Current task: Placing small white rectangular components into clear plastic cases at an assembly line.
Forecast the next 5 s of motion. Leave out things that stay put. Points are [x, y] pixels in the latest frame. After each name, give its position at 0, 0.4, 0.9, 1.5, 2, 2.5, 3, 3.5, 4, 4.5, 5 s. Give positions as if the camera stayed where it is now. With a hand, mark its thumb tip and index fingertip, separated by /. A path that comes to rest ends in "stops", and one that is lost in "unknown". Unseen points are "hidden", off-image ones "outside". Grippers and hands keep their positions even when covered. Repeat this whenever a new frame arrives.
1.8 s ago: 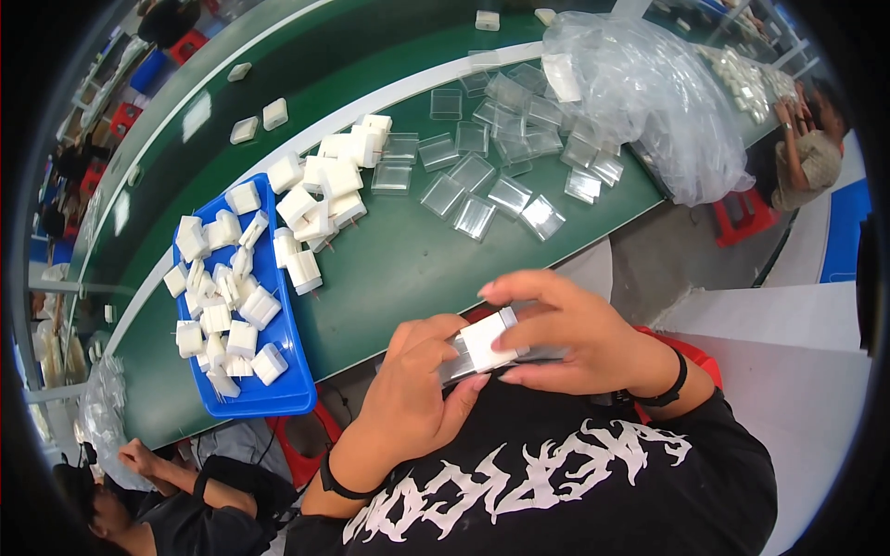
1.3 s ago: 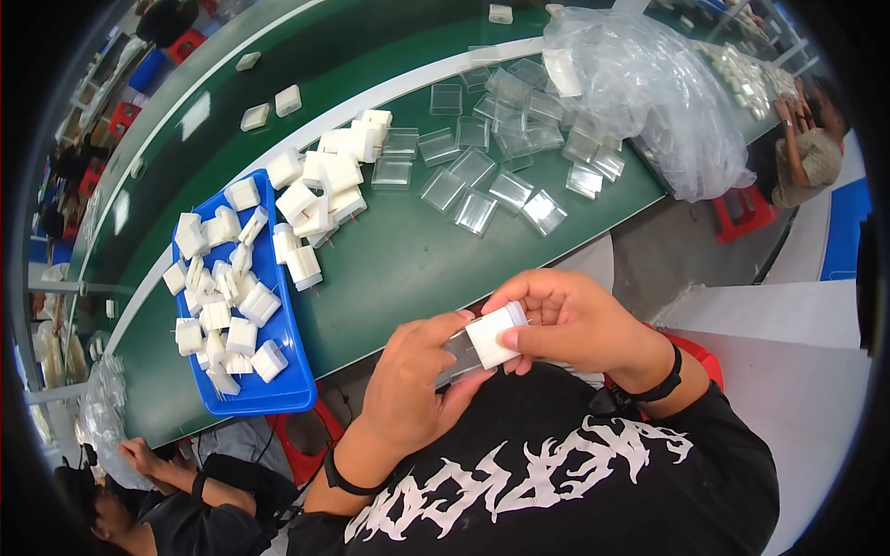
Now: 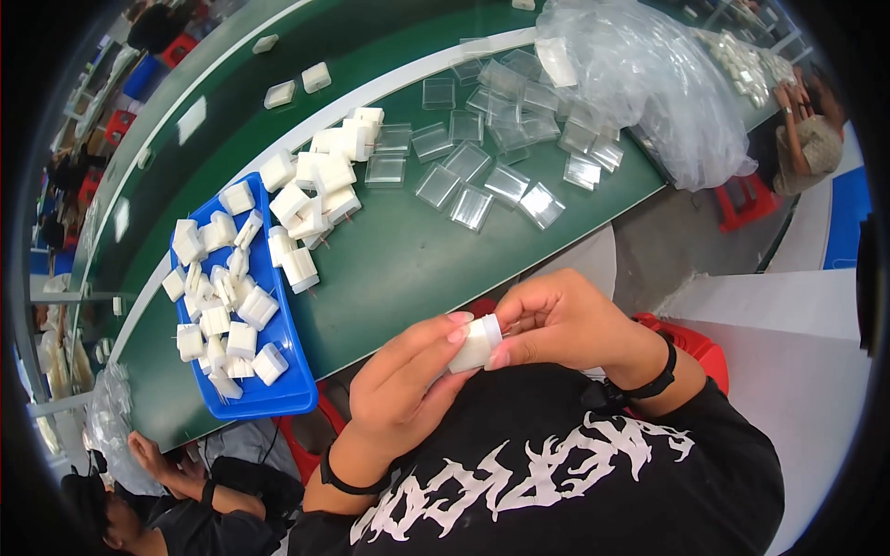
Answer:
white rectangular component: [474, 343] [486, 356] [477, 365] [451, 364] [455, 376] [443, 375] [435, 320] [448, 393] [441, 397] [413, 345] [424, 362]
clear plastic case: [459, 352] [473, 360] [465, 371] [433, 373] [443, 381] [437, 377] [436, 329] [450, 399] [443, 403] [415, 352] [427, 369]
left hand: [466, 365]/[464, 328] [463, 378]/[470, 362] [462, 385]/[464, 367] [447, 379]/[448, 346] [451, 393]/[458, 357] [441, 386]/[454, 353] [427, 346]/[409, 282] [479, 427]/[416, 361] [468, 439]/[406, 365] [405, 367]/[392, 295] [444, 402]/[393, 336]
right hand: [498, 362]/[485, 337] [506, 371]/[492, 339] [498, 379]/[482, 344] [499, 373]/[473, 346] [491, 379]/[490, 366] [485, 384]/[465, 370] [460, 352]/[449, 284] [480, 429]/[437, 356] [475, 437]/[436, 371] [450, 364]/[418, 294] [457, 388]/[428, 328]

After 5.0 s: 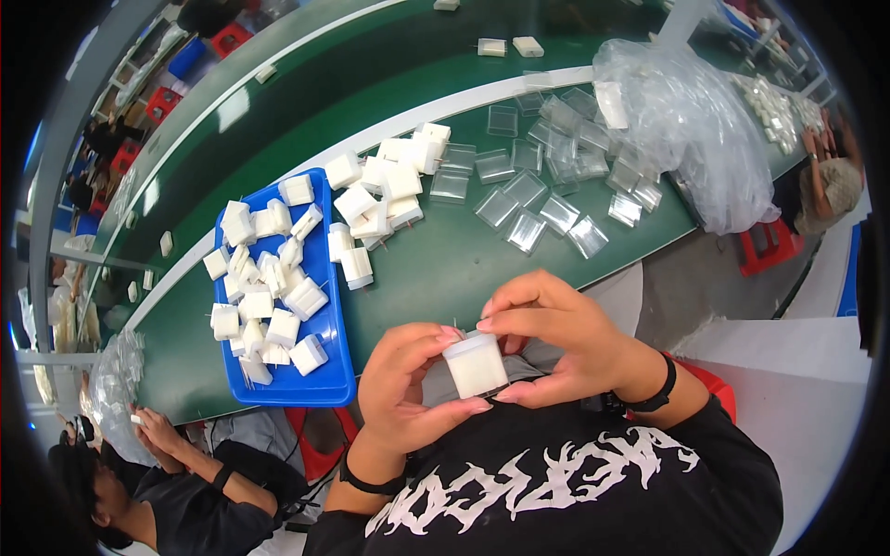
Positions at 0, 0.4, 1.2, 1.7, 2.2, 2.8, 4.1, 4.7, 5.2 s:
white rectangular component: [476, 366] [484, 360] [482, 346] [493, 356] [486, 373] [454, 83] [499, 6] stops
clear plastic case: [478, 373] [487, 367] [484, 351] [493, 352] [486, 369] [454, 83] [499, 6] stops
left hand: [487, 406]/[451, 338] [495, 399]/[449, 331] [482, 375]/[453, 317] [492, 396]/[465, 333] [487, 407]/[461, 342] [479, 364]/[445, 313] [478, 362]/[473, 338] [492, 364]/[489, 339] [485, 358]/[487, 335]
right hand: [501, 393]/[487, 334] [512, 384]/[503, 359] [511, 379]/[498, 341] [511, 366]/[499, 323] [510, 407]/[485, 343] [484, 88]/[515, 67] [457, 123]/[420, 109] [204, 208]/[188, 217] [202, 196]/[184, 190]

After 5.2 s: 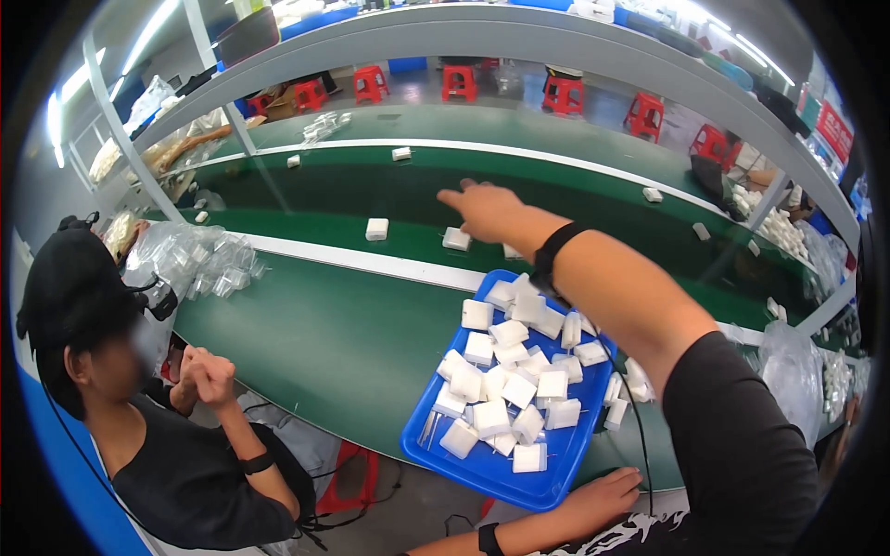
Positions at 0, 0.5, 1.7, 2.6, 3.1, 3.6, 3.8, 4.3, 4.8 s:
white rectangular component: [377, 229] [377, 229] [386, 214] [726, 480] [738, 488] [724, 498] [737, 492] [736, 500] [717, 506]
clear plastic case: [702, 434] [702, 434] [702, 434] [702, 434] [702, 434] [702, 434] [702, 434] [689, 440] [684, 496]
left hand: [620, 508]/[631, 492] [621, 516]/[633, 495] [387, 223]/[382, 218] [695, 493]/[704, 447] [702, 502]/[714, 461] [697, 508]/[706, 490] [704, 503]/[712, 482] [675, 459]/[690, 439] [676, 499]/[694, 481]
right hand: [468, 227]/[449, 203] [667, 309]/[663, 285] [714, 447]/[719, 426] [719, 491]/[721, 462] [726, 499]/[735, 476] [718, 510]/[726, 485] [719, 505]/[729, 483] [714, 503]/[727, 487] [702, 506]/[714, 495]

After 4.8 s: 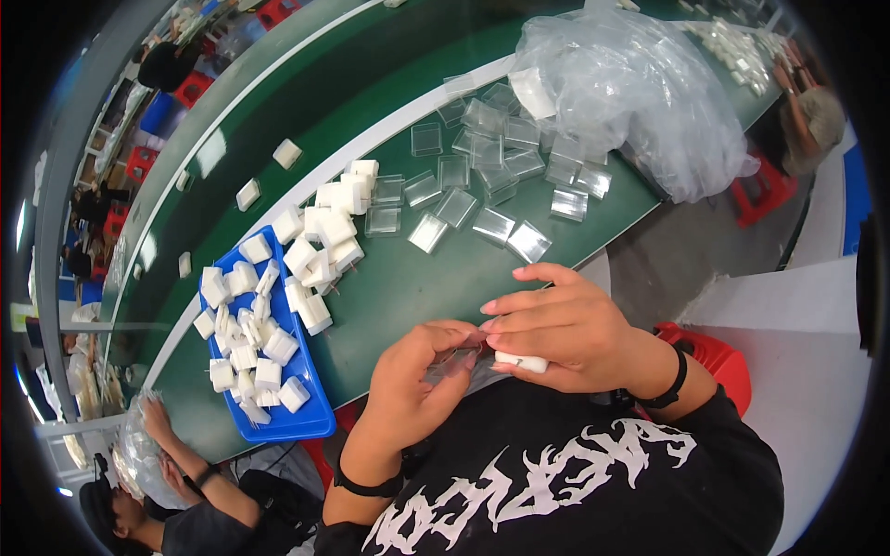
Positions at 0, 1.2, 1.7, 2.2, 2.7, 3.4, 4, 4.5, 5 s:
white rectangular component: [521, 361] [483, 377] [474, 387] [482, 365] [483, 363] [475, 368] [469, 365] [465, 391] [479, 409]
clear plastic case: [456, 364] [457, 384] [461, 391] [452, 384] [446, 386] [428, 397] [424, 397] [450, 398] [467, 414]
left hand: [465, 361]/[461, 337] [487, 394]/[456, 361] [492, 411]/[463, 370] [476, 400]/[456, 361] [474, 397]/[445, 363] [468, 398]/[433, 362] [463, 397]/[425, 367] [462, 405]/[447, 400] [465, 428]/[464, 427]
right hand: [503, 365]/[503, 346] [497, 375]/[478, 353] [501, 396]/[482, 388] [502, 385]/[473, 370] [496, 376]/[472, 347] [493, 384]/[462, 344] [492, 385]/[472, 354] [486, 398]/[466, 375] [500, 420]/[480, 396]

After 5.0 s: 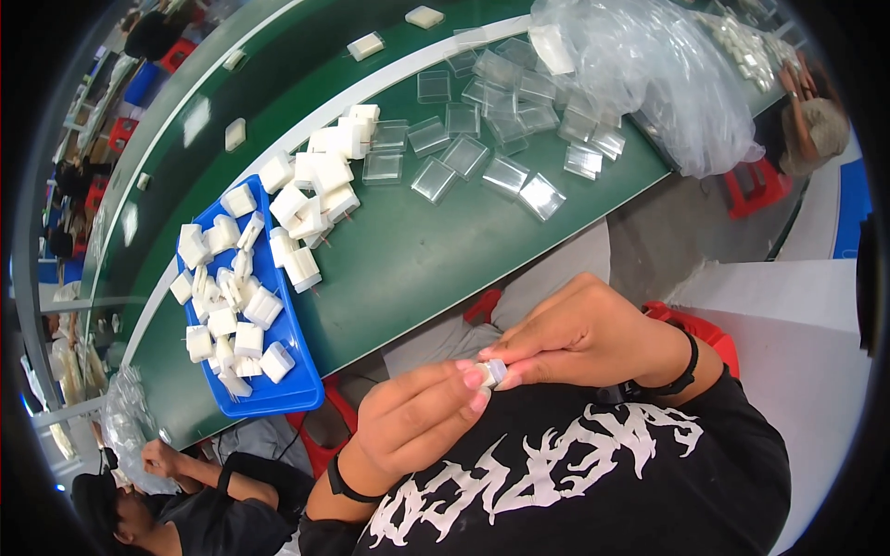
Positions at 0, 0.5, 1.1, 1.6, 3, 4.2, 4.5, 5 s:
white rectangular component: [491, 373] [493, 376] [492, 381] [469, 355] [460, 308] [432, 337] [448, 353] [442, 366]
clear plastic case: [480, 378] [480, 382] [481, 387] [451, 371] [463, 321] [436, 346] [450, 361] [447, 377]
left hand: [473, 395]/[476, 393] [473, 397]/[475, 396] [476, 398]/[479, 398] [477, 386]/[456, 337] [454, 341]/[424, 271] [431, 360]/[423, 279] [465, 393]/[414, 313] [464, 412]/[405, 331]
right hand: [514, 385]/[493, 358] [522, 388]/[496, 358] [517, 393]/[496, 366] [513, 376]/[488, 343] [484, 346]/[468, 274] [468, 361]/[432, 290] [479, 369]/[449, 310] [476, 390]/[445, 324]

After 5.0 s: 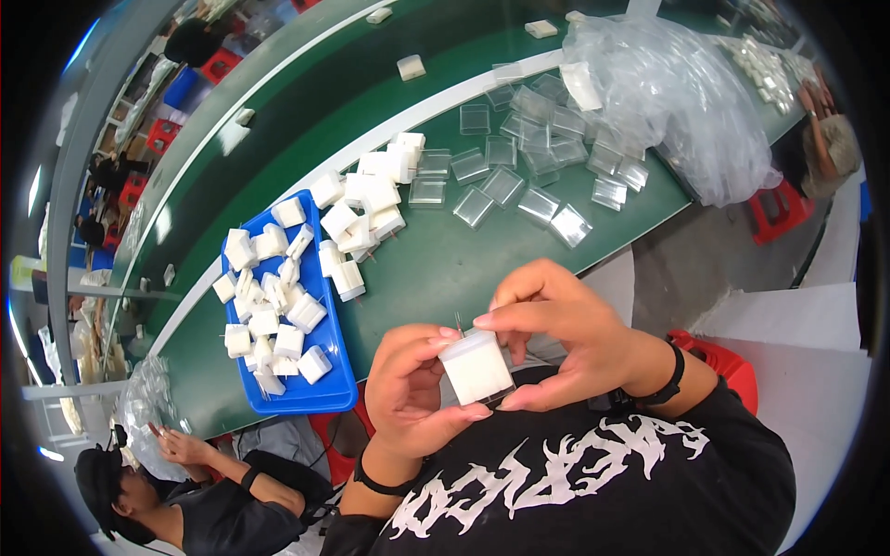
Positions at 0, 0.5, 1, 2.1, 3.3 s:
white rectangular component: [477, 367] [477, 373] [468, 339] [453, 227] [264, 94]
clear plastic case: [481, 377] [480, 380] [472, 347] [453, 230] [264, 94]
left hand: [492, 415]/[445, 337] [486, 402]/[446, 341] [477, 374]/[440, 310] [474, 352]/[436, 299] [416, 354]/[411, 294]
right hand: [504, 395]/[482, 331] [507, 396]/[502, 372] [505, 361]/[492, 333] [474, 214]/[474, 202] [417, 383]/[371, 349]

